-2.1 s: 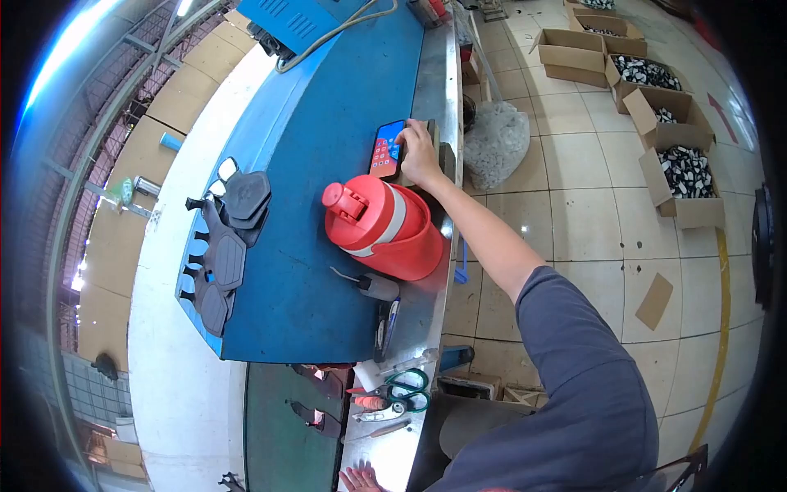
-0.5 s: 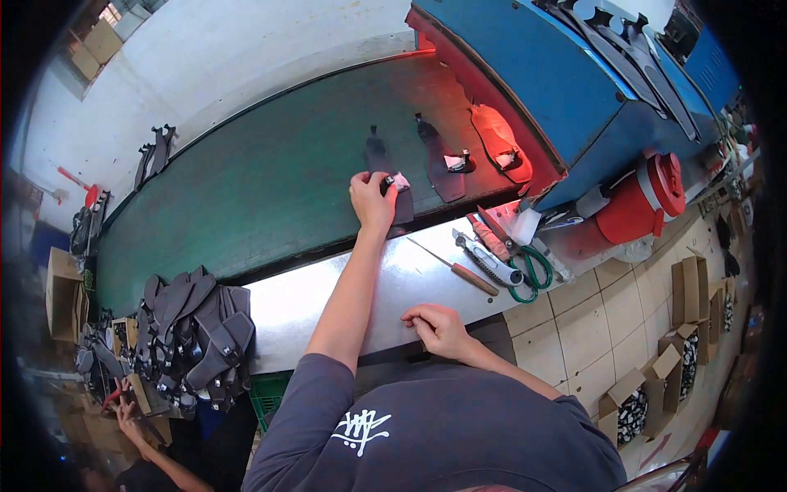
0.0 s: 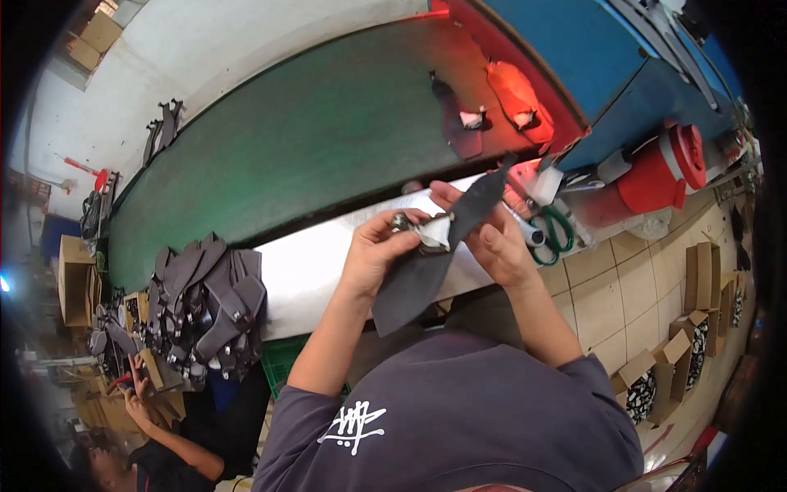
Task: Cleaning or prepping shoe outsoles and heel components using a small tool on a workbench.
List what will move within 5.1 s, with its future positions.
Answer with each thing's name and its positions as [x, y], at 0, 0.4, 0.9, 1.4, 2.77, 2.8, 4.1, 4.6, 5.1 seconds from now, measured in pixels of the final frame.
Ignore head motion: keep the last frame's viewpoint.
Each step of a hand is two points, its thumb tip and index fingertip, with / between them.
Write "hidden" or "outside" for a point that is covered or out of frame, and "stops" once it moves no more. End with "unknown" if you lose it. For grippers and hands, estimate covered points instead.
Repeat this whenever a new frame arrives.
black shoe outsole: [437, 246] [470, 233] [460, 276] [451, 286] [446, 292] [446, 292] [438, 304] [439, 298] [449, 305]
black and white shoe heel: [425, 230] [406, 268] [402, 283] [412, 293] [412, 288] [412, 288] [420, 301] [424, 287] [424, 287]
left hand: [415, 237]/[415, 219] [397, 274]/[396, 254] [393, 273]/[401, 257] [384, 272]/[399, 267] [403, 291]/[406, 264] [403, 291]/[406, 264] [403, 311]/[416, 286] [409, 296]/[424, 268] [415, 297]/[424, 271]
right hand: [483, 226]/[466, 192] [458, 269]/[477, 237] [460, 301]/[455, 247] [456, 301]/[446, 269] [454, 306]/[443, 276] [454, 306]/[443, 276] [448, 310]/[438, 285] [447, 301]/[444, 295] [448, 321]/[445, 306]

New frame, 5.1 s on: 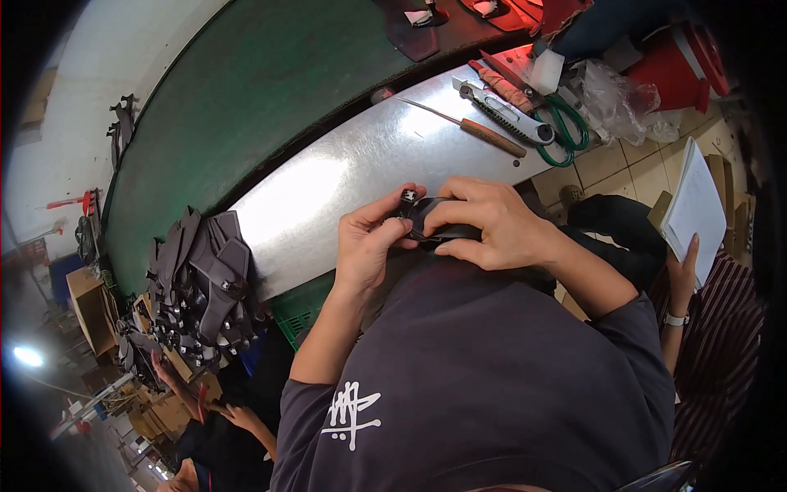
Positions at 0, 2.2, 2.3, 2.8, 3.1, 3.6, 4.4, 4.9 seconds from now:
black shoe outsole: [448, 226] [402, 196] [396, 185] [372, 175] [364, 169] [360, 168] [398, 173] [344, 167]
black and white shoe heel: [412, 209] [332, 208] hidden hidden hidden hidden hidden [290, 247]
left hand: [405, 222]/[411, 188] [347, 205]/[336, 177] [349, 211]/[330, 181] [340, 226]/[340, 205] [332, 221]/[335, 207] [330, 197]/[330, 183] [322, 191]/[334, 186] [277, 232]/[278, 212]
right hand: [449, 248]/[441, 230] [730, 116]/[723, 101] [723, 103]/[721, 93] [701, 64]/[700, 53] [700, 66]/[699, 53] [701, 66]/[705, 58] [727, 131]/[730, 122] [526, 126]/[520, 113]

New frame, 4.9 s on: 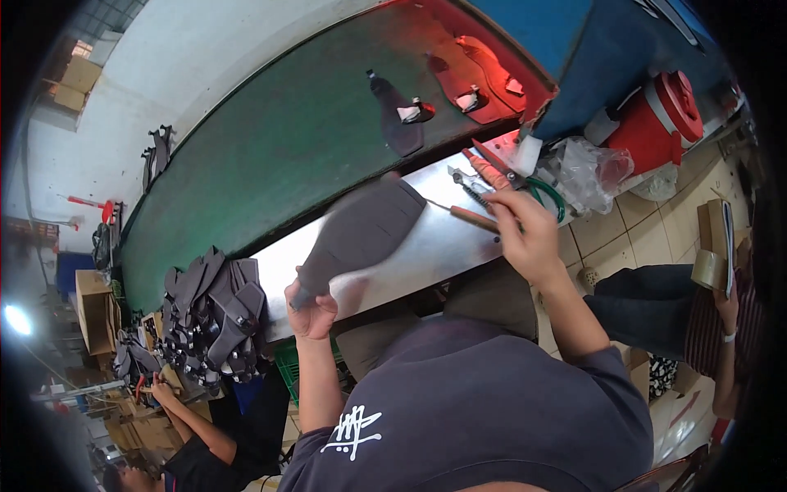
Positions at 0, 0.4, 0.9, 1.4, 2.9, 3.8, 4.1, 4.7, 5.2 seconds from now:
black shoe outsole: [354, 236] [332, 236] [383, 229] [390, 234] [322, 223] [351, 220] [296, 247] [207, 289] [210, 292]
black and white shoe heel: [303, 296] [327, 286] [370, 285] [373, 289] [354, 290] [365, 280] [325, 286] hidden hidden
wooden-handled awl: [457, 212] [445, 205] [399, 290] [414, 264] [395, 281] [362, 345] [441, 221] [421, 210] [432, 206]
left hand: [293, 282]/[296, 266] [311, 277]/[321, 258] [357, 253]/[374, 253] [358, 254]/[373, 259] [315, 252]/[351, 258] [317, 239]/[350, 247] [293, 259]/[310, 249] [216, 315]/[204, 309] [306, 190]/[296, 176]
right hand: [500, 210]/[496, 199] [451, 220]/[442, 199] [406, 296]/[392, 258] [418, 275]/[400, 264] [405, 289]/[397, 282] [380, 348]/[387, 345] [426, 239]/[421, 244] [418, 219]/[410, 221] [440, 218]/[430, 198]

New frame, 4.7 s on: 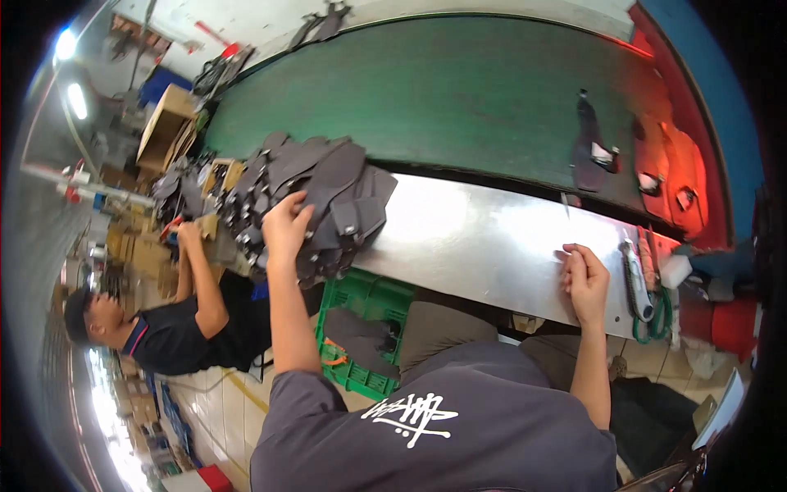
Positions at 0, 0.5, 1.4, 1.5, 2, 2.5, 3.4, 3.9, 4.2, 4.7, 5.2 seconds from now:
black shoe outsole: [588, 141] [588, 141] [581, 123] [589, 113] [569, 275] [579, 303] [547, 312] stops
black and white shoe heel: [604, 156] [604, 156] [579, 131] [588, 116] [518, 276] [532, 282] [514, 297] [526, 291] stops
wooden-handled awl: [571, 246] [580, 250] [588, 261] [594, 265] stops
left hand: [311, 209]/[301, 195] [511, 160]/[503, 139] [581, 140]/[575, 124] [589, 124]/[585, 107] [514, 269]/[529, 259] [521, 278]/[531, 249] [505, 267]/[510, 265] [517, 289]/[531, 261] [518, 291]/[532, 262] [519, 290]/[534, 262] [515, 299]/[531, 269]
right hand: [573, 255]/[564, 251] [589, 268]/[594, 245] [571, 282]/[586, 258] [579, 289]/[590, 266] [614, 275]/[607, 269] [567, 330]/[586, 291] [545, 333]/[558, 296] [551, 328]/[563, 297] stops

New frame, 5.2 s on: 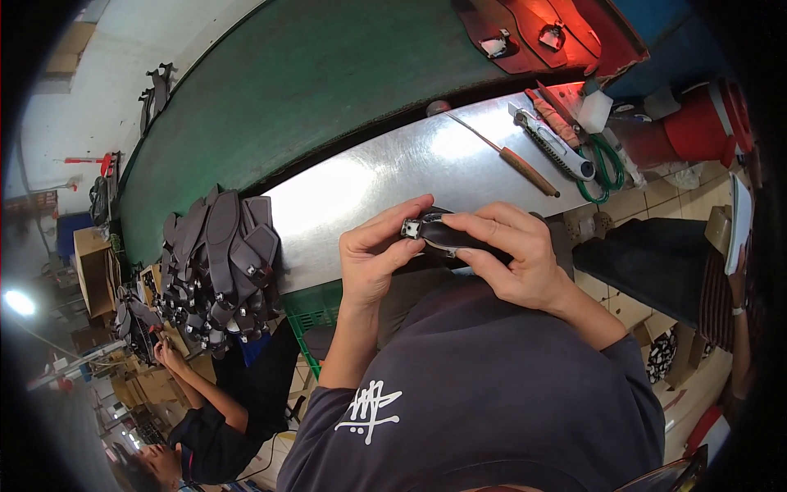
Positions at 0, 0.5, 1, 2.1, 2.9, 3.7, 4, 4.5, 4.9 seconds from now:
black shoe outsole: [457, 239] [459, 244] [455, 248] [458, 242] [449, 231] [448, 247] [452, 247] [452, 248] [368, 158]
black and white shoe heel: [422, 230] [427, 238] [435, 246] [439, 219] [428, 224] [427, 260] [427, 261] [422, 259] [334, 244]
left hand: [419, 245]/[415, 207] [413, 252]/[421, 220] [415, 255]/[432, 225] [429, 233]/[436, 200] [412, 212]/[425, 183] [425, 242]/[443, 222] [436, 236]/[442, 226] [438, 236]/[439, 237] [321, 222]/[333, 208]
right hand: [469, 253]/[455, 218] [463, 256]/[455, 221] [460, 259]/[451, 227] [461, 261]/[458, 241] [461, 253]/[457, 237] [461, 247]/[473, 239] [458, 247]/[466, 231] [457, 243]/[459, 235] [498, 156]/[493, 129]

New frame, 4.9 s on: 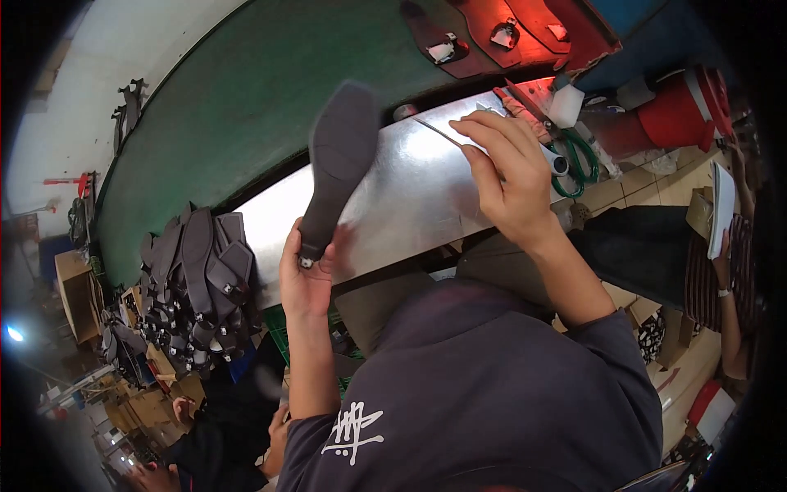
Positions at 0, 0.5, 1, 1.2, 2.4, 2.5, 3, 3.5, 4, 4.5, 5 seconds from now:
black shoe outsole: [337, 166] [376, 172] [403, 171] [413, 170] [401, 165] [358, 145] [336, 177] [359, 176] [382, 182] [365, 183] [116, 279]
black and white shoe heel: [307, 256] [351, 250] [376, 256] [375, 255] [358, 256] [375, 256] [387, 256] [383, 248] [401, 249] [375, 245] [150, 327]
wooden-handled awl: [465, 148] [430, 225] [414, 237] [420, 239] [404, 279] [414, 252] [412, 256] [413, 255] [421, 246] [423, 201] [471, 159]
left hand: [293, 235]/[304, 219] [339, 221]/[360, 216] [362, 215]/[379, 221] [344, 216]/[374, 221] [307, 213]/[354, 227] [334, 200]/[368, 218] [312, 210]/[369, 217] [319, 202]/[383, 206] [385, 212]/[402, 221] [362, 204]/[370, 194] [126, 302]/[119, 291]
right hand: [469, 157]/[462, 130] [444, 236]/[418, 206] [422, 245]/[403, 219] [428, 247]/[407, 226] [420, 290]/[411, 286] [423, 261]/[425, 254] [424, 264]/[424, 261] [423, 268]/[420, 260] [402, 268]/[389, 236] [422, 224]/[405, 186] [475, 162]/[461, 146]

